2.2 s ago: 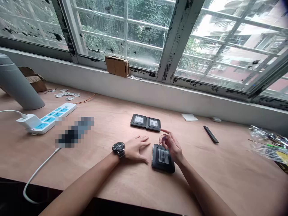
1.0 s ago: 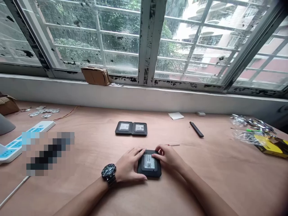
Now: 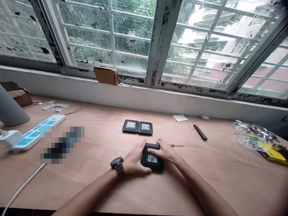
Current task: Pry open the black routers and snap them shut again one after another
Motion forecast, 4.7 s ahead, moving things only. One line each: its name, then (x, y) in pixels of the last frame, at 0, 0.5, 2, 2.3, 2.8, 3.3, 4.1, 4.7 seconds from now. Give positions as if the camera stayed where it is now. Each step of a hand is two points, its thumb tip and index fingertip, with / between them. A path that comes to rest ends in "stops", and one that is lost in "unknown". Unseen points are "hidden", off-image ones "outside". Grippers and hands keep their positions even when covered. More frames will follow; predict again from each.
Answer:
black router: (152, 160) (149, 159) (141, 156) (141, 156) (141, 156) (154, 159) (152, 161) (152, 161)
black router cover with label: (153, 157) (155, 158) (163, 157) (163, 157) (170, 158) (173, 155) (152, 158) (151, 158)
left hand: (150, 173)/(147, 138) (150, 172)/(143, 137) (130, 175)/(131, 153) (130, 176)/(130, 152) (131, 170)/(133, 142) (140, 157)/(141, 141) (133, 143)/(135, 139) (133, 143)/(135, 140)
right hand: (149, 150)/(157, 150) (156, 150)/(157, 148) (174, 169)/(173, 149) (171, 175)/(169, 145) (177, 166)/(177, 143) (168, 151)/(165, 134) (144, 174)/(142, 148) (143, 171)/(142, 148)

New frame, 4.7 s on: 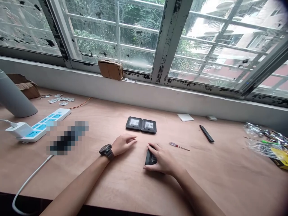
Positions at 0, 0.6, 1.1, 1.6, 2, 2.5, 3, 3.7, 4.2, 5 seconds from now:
black router: (154, 160) (156, 162) (157, 163) (159, 162) (160, 161) (160, 165) (158, 166) (157, 165) (157, 166) (159, 166)
black router cover with label: (154, 157) (156, 159) (158, 160) (160, 159) (160, 158) (160, 162) stops
small red-handled screwdriver: (179, 146) (179, 146) (179, 146) (179, 146) (179, 146) (179, 146) (175, 143) (166, 148) (154, 146) (177, 140)
left hand: (136, 141)/(138, 137) (136, 140)/(137, 137) (135, 139)/(136, 136) (147, 174)/(152, 165) (149, 170)/(155, 164) (149, 169)/(152, 161) (152, 168)/(151, 152) (147, 165)/(146, 149) (136, 154)/(137, 147) (141, 166)/(153, 158)
right hand: (145, 170)/(146, 146) (146, 170)/(147, 149) (146, 170)/(147, 148) (166, 182)/(167, 150) (164, 179)/(162, 151) (170, 158)/(165, 148) (175, 138)/(174, 135) (170, 145)/(167, 143) (156, 140)/(156, 141) (172, 140)/(173, 140)

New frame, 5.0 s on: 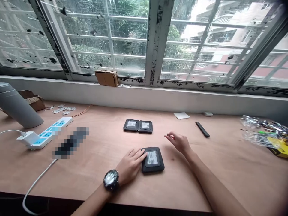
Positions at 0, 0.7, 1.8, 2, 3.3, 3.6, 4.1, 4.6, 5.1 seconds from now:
black router: (153, 161) (129, 152) (132, 125) stops
black router: (145, 127) (145, 127) (151, 156) (152, 156) (156, 158) stops
black router: (131, 125) (131, 125) (145, 127) stops
black router cover with label: (152, 158) (129, 150) (132, 124) stops
black router cover with label: (145, 125) (145, 125) (151, 154) (152, 154) (156, 156) stops
small red-handled screwdriver: (171, 137) (174, 143) (174, 143) (174, 143) (173, 138) (165, 141) (162, 141) (161, 142) (150, 141)
left hand: (137, 163)/(148, 155) (137, 162)/(138, 147) (141, 134)/(140, 124) (141, 139)/(141, 128) (147, 171)/(152, 146) (147, 170)/(151, 145) (146, 169)/(150, 144) (143, 165)/(146, 144) (140, 149)/(141, 142)
right hand: (166, 137)/(168, 138) (157, 141)/(156, 140) (147, 178)/(146, 159) (159, 151)/(155, 143) (177, 132)/(176, 130) (168, 140)/(166, 136) (165, 140)/(162, 138) (164, 138)/(163, 138) (153, 137)/(150, 138)

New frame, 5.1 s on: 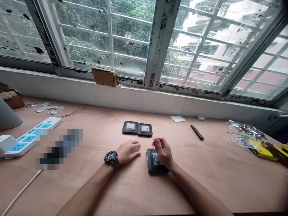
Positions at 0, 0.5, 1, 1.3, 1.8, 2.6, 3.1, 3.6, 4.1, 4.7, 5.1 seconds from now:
black router: (130, 128) (130, 128) (130, 128) (130, 128) (130, 128) (130, 128) (130, 128) (130, 128) (130, 128) (130, 158) (138, 157)
black router: (158, 163) (158, 163) (158, 162) (156, 161) (153, 159) (153, 159) (153, 159) (153, 159) (153, 160) hidden hidden
black router cover with label: (158, 160) (158, 160) (158, 159) (157, 158) (154, 156) (153, 156) (153, 156) (153, 156) (155, 157) (158, 155) (164, 160)
small red-handled screwdriver: (154, 145) (153, 145) (173, 146) (179, 151) stops
left hand: (141, 154)/(141, 146) (140, 150)/(142, 147) (152, 179)/(153, 148) (155, 178)/(154, 147) (153, 174)/(151, 143) (150, 173)/(148, 139) (150, 173)/(147, 140) (150, 174)/(149, 141) (150, 173)/(145, 137) (131, 172)/(126, 151) (139, 168)/(135, 145)
right hand: (157, 141)/(153, 142) (157, 141)/(155, 141) (169, 147)/(168, 146) (162, 152)/(160, 149) (152, 148)/(158, 147) (149, 145)/(155, 147) (149, 144)/(157, 148) (150, 142)/(156, 150) (152, 149)/(157, 148) (163, 157)/(160, 157) (175, 165)/(171, 166)

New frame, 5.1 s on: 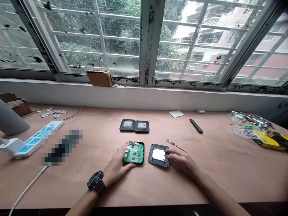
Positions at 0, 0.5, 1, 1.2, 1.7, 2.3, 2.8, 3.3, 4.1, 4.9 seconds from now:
black router: (134, 153) (136, 154) (136, 154) (136, 154) (145, 154) (143, 155) (143, 155) (143, 155) (146, 154) (148, 155)
black router cover with label: (159, 155) (158, 158) (158, 158) (158, 158) (169, 152) (143, 152) (143, 152) (143, 152) (146, 152) (148, 152)
left hand: (134, 164)/(130, 142) (125, 174)/(124, 152) (126, 173)/(124, 152) (125, 173)/(124, 153) (135, 167)/(139, 142) (128, 146)/(129, 140) (128, 145)/(129, 140) (128, 145)/(129, 140) (138, 159)/(140, 152) (140, 164)/(145, 154)
right hand: (170, 159)/(167, 160) (172, 160)/(166, 158) (168, 175)/(165, 145) (167, 171)/(165, 145) (169, 145)/(166, 131) (137, 164)/(134, 142) (136, 166)/(134, 144) (135, 168)/(135, 145) (153, 174)/(151, 143) (159, 151)/(154, 145)

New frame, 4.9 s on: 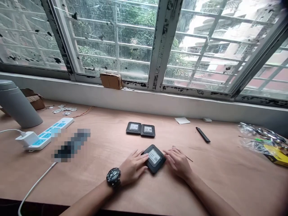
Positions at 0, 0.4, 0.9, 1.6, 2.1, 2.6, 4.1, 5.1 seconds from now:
black router: (154, 160) (156, 161) (157, 162) (157, 162) (157, 162) (157, 162) (157, 162) (154, 133)
black router: hidden hidden hidden hidden hidden hidden (118, 129) (138, 131)
black router: (148, 131) (148, 131) (148, 131) (148, 131) (148, 131) (148, 131) (148, 130) (153, 158)
black router cover with label: (134, 127) (134, 127) (134, 127) (134, 127) (134, 127) (134, 127) (134, 127) (153, 130)
black router cover with label: (154, 157) (156, 158) (158, 159) (158, 159) (158, 159) (158, 159) (118, 127) (138, 129)
small red-handled screwdriver: (184, 155) (177, 146) (167, 144) (165, 147) (155, 145) (155, 144) (178, 150) (178, 150)
left hand: (146, 168)/(151, 158) (149, 176)/(154, 155) (147, 164)/(149, 150) (144, 154)/(146, 152) (137, 148)/(138, 146) (135, 147)/(137, 145) (124, 136)/(123, 127) (149, 137)/(151, 132)
right hand: (166, 157)/(161, 150) (174, 144)/(173, 144) (170, 139)/(168, 138) (166, 143)/(168, 143) (156, 140)/(154, 140) (156, 140)/(158, 141) (146, 139)/(146, 129) (166, 152)/(162, 149)

